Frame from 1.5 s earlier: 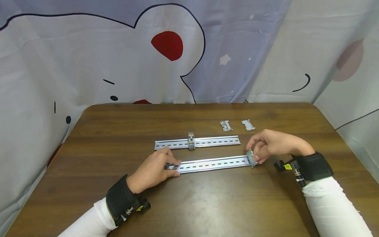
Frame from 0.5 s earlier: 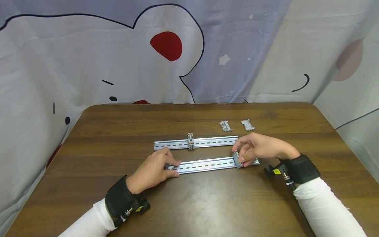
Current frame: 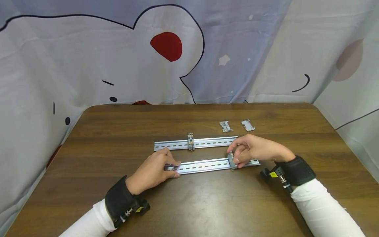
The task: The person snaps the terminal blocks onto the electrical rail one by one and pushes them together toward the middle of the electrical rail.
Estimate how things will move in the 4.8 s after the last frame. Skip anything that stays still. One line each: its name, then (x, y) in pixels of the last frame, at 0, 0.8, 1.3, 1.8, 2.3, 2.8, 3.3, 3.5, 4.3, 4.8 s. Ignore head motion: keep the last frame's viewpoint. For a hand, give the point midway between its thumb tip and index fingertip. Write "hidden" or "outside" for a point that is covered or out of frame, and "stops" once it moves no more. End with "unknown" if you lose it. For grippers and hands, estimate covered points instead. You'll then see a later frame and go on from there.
gray terminal block: (232, 161) (217, 164) (211, 164) (208, 165) stops
gray terminal block: (248, 125) (248, 125) (248, 125) (248, 125) (248, 125) (248, 125) (248, 125) (248, 125) (248, 125) (253, 133)
right hand: (229, 156) (215, 159) (208, 160) (205, 161) (205, 159) (209, 156) (215, 151) (221, 143) (238, 134) (246, 134)

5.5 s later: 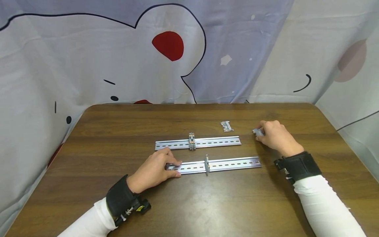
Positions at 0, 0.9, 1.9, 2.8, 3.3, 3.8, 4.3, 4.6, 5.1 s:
gray terminal block: (259, 132) (266, 130) (270, 141) (263, 162) (260, 162) stops
right hand: (253, 133) (264, 127) (266, 136) (256, 156) (254, 156) (253, 155) (250, 156) (251, 155) (254, 159)

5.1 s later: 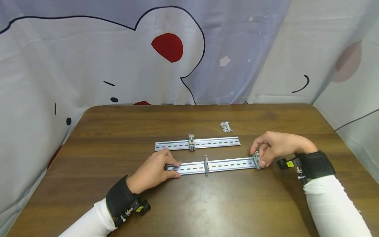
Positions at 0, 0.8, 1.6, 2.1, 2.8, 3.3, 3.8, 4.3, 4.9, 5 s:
gray terminal block: (257, 160) (252, 160) (239, 161) (229, 162) (218, 163) (208, 164) stops
right hand: (253, 159) (248, 159) (236, 161) (226, 161) (215, 160) (207, 161) (203, 160) (203, 160) (207, 152) (210, 146)

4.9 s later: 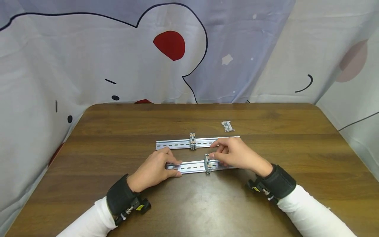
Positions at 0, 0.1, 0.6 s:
right hand: (208, 152) (211, 146) (224, 122)

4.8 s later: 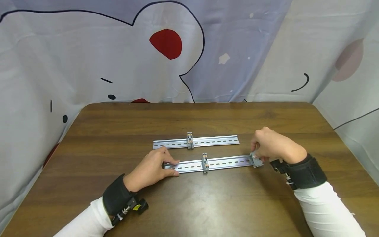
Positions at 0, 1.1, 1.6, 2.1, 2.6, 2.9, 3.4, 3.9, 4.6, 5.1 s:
gray terminal block: (256, 160) (254, 160) (253, 160) (253, 157) (252, 158) (246, 159) (234, 160) (217, 163) (208, 163) (208, 163)
right hand: (250, 154) (249, 152) (249, 151) (248, 155) (249, 156) (244, 157) (231, 158) (214, 160) (205, 160) (202, 161)

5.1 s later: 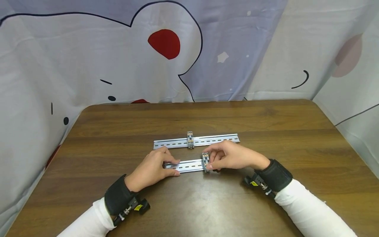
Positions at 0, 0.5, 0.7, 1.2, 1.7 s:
slotted metal DIN rail: (212, 163) (212, 163) (212, 164) (209, 164) (203, 166)
gray terminal block: (206, 162) (206, 162) (206, 162) (207, 163) (199, 165)
right hand: (203, 160) (201, 164) (202, 164) (232, 161) (241, 162)

